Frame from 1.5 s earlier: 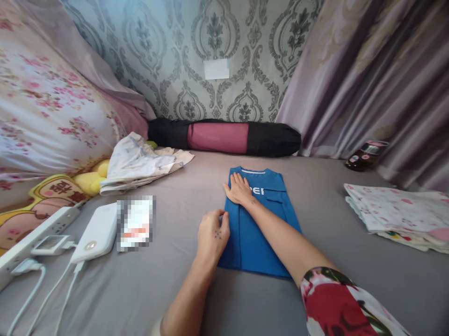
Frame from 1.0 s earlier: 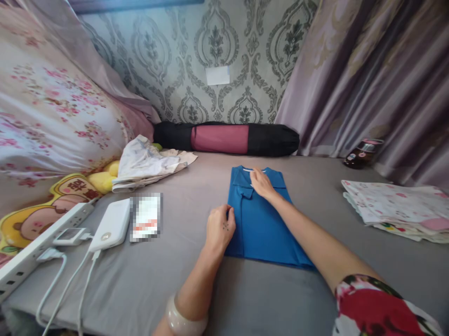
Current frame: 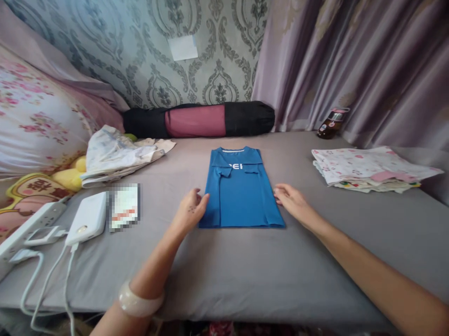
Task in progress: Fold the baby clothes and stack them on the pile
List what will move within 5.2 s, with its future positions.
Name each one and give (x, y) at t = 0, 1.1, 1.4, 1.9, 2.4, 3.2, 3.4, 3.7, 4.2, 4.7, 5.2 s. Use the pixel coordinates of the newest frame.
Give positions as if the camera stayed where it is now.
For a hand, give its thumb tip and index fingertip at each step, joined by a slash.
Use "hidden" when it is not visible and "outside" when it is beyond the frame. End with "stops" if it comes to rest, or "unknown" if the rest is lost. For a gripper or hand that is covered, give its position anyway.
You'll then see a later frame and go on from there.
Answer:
blue baby shirt: (240, 187) (239, 187) (238, 182) (239, 179) (239, 179) (239, 178) stops
left hand: (209, 195)/(203, 191) (202, 219)/(220, 212) (214, 207)/(216, 207) (213, 194)/(211, 199) (208, 193)/(206, 194) (234, 204)/(237, 187) (233, 205)/(238, 188) (233, 205)/(238, 189) (236, 212)/(238, 188) (236, 207)/(237, 207) (229, 203)/(232, 202)
right hand: (274, 190)/(271, 187) (285, 217)/(262, 212) (273, 209)/(265, 203) (268, 191)/(266, 191) (271, 191)/(270, 190) (248, 214)/(233, 203) (249, 213)/(233, 203) (249, 211)/(233, 202) (249, 211)/(233, 203) (247, 211)/(235, 200) (261, 198)/(245, 192)

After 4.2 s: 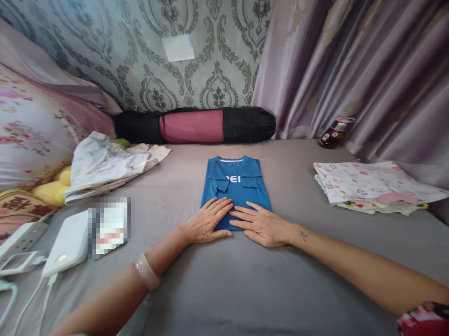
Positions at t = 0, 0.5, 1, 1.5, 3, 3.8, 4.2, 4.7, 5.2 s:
left hand: (231, 236)/(235, 207) (232, 231)/(233, 229) (224, 227)/(228, 223) (200, 219)/(216, 210) (206, 186)/(208, 186) (208, 183)/(205, 185) (210, 184)/(204, 182) (231, 198)/(229, 186) (232, 191)/(227, 182)
right hand: (246, 235)/(229, 225) (244, 235)/(231, 222) (259, 219)/(242, 211) (275, 218)/(252, 209) (264, 182)/(263, 184) (263, 181)/(265, 183) (263, 180)/(265, 182) (235, 197)/(231, 184) (236, 192)/(234, 182)

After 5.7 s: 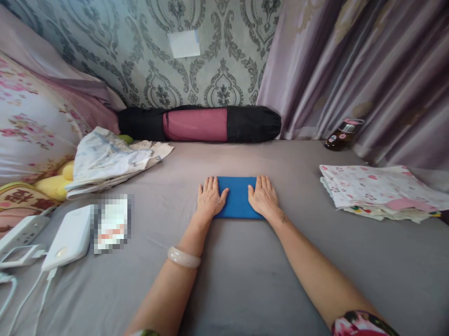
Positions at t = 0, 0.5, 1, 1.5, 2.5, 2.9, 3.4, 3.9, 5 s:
left hand: (227, 189)/(217, 178) (225, 187)/(217, 177) (228, 187)/(220, 177) (236, 193)/(227, 182) (195, 190)/(198, 181) (193, 189)/(196, 182) (190, 188)/(193, 180) (189, 188)/(191, 180) (221, 195)/(225, 186)
right hand: (251, 186)/(259, 177) (251, 186)/(256, 176) (249, 186)/(254, 176) (246, 190)/(252, 179) (213, 190)/(219, 177) (211, 192)/(217, 179) (201, 189)/(207, 178) (201, 191)/(207, 180) (225, 195)/(225, 183)

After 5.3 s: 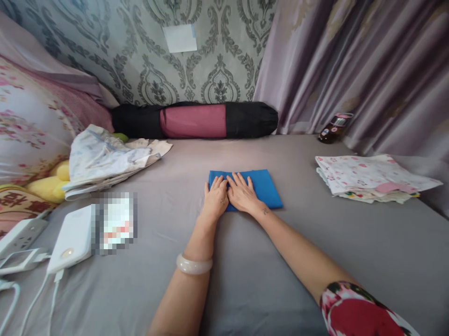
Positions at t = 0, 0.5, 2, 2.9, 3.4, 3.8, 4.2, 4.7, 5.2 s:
blue baby shirt: (244, 189) (240, 191) (243, 190) (243, 191) (243, 191) (244, 185) (242, 155) (243, 182) (242, 183)
left hand: (226, 188)/(229, 181) (241, 196)/(231, 182) (240, 195)/(229, 181) (222, 177)/(220, 172) (222, 178)/(220, 175) (220, 167)/(220, 162) (215, 155)/(218, 146) (212, 196)/(226, 189) (232, 181)/(230, 179)
right hand: (230, 188)/(228, 177) (244, 186)/(243, 175) (259, 190)/(262, 176) (258, 177)/(256, 171) (260, 179)/(258, 177) (267, 168)/(263, 164) (269, 154)/(262, 151) (272, 194)/(262, 195) (248, 181)/(248, 176)

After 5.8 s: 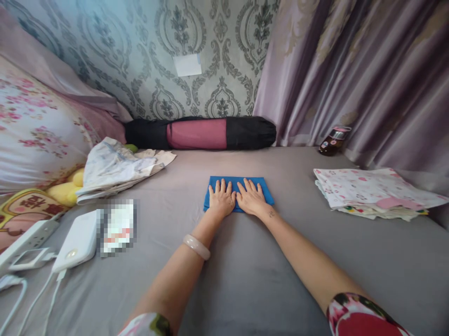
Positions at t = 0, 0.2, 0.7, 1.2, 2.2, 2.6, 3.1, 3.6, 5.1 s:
left hand: (235, 193)/(231, 183) (235, 188)/(234, 183) (236, 189)/(236, 180) (234, 188)/(232, 179) (230, 189)/(227, 180) (227, 189)/(222, 178) (225, 186)/(217, 180) (235, 199)/(219, 188) (198, 192)/(198, 185)
right hand: (238, 193)/(238, 184) (238, 187)/(237, 180) (238, 190)/(235, 180) (237, 190)/(233, 180) (242, 188)/(242, 180) (245, 188)/(246, 178) (248, 185)/(255, 177) (241, 189)/(250, 179) (213, 187)/(219, 177)

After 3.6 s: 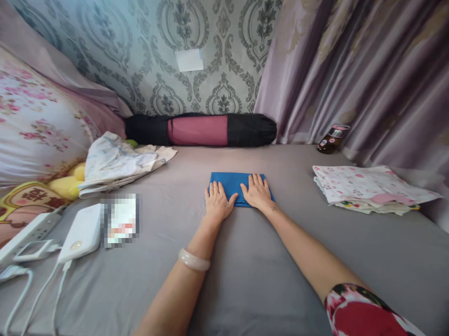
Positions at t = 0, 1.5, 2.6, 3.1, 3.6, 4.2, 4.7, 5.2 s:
blue baby shirt: (239, 189) (241, 189) (240, 189) (239, 189) (239, 189) (240, 190) (297, 176) (371, 170)
left hand: (236, 194)/(220, 183) (200, 188)/(200, 181) (205, 186)/(206, 183) (211, 187)/(209, 190) (214, 188)/(211, 190) (222, 182)/(212, 184) (274, 165)/(268, 168) (341, 164)/(338, 168)
right hand: (242, 185)/(250, 175) (214, 182)/(220, 173) (217, 178)/(215, 171) (271, 182)/(269, 188) (264, 185)/(271, 191) (266, 186)/(275, 188) (320, 170)/(332, 174) (415, 162)/(416, 172)

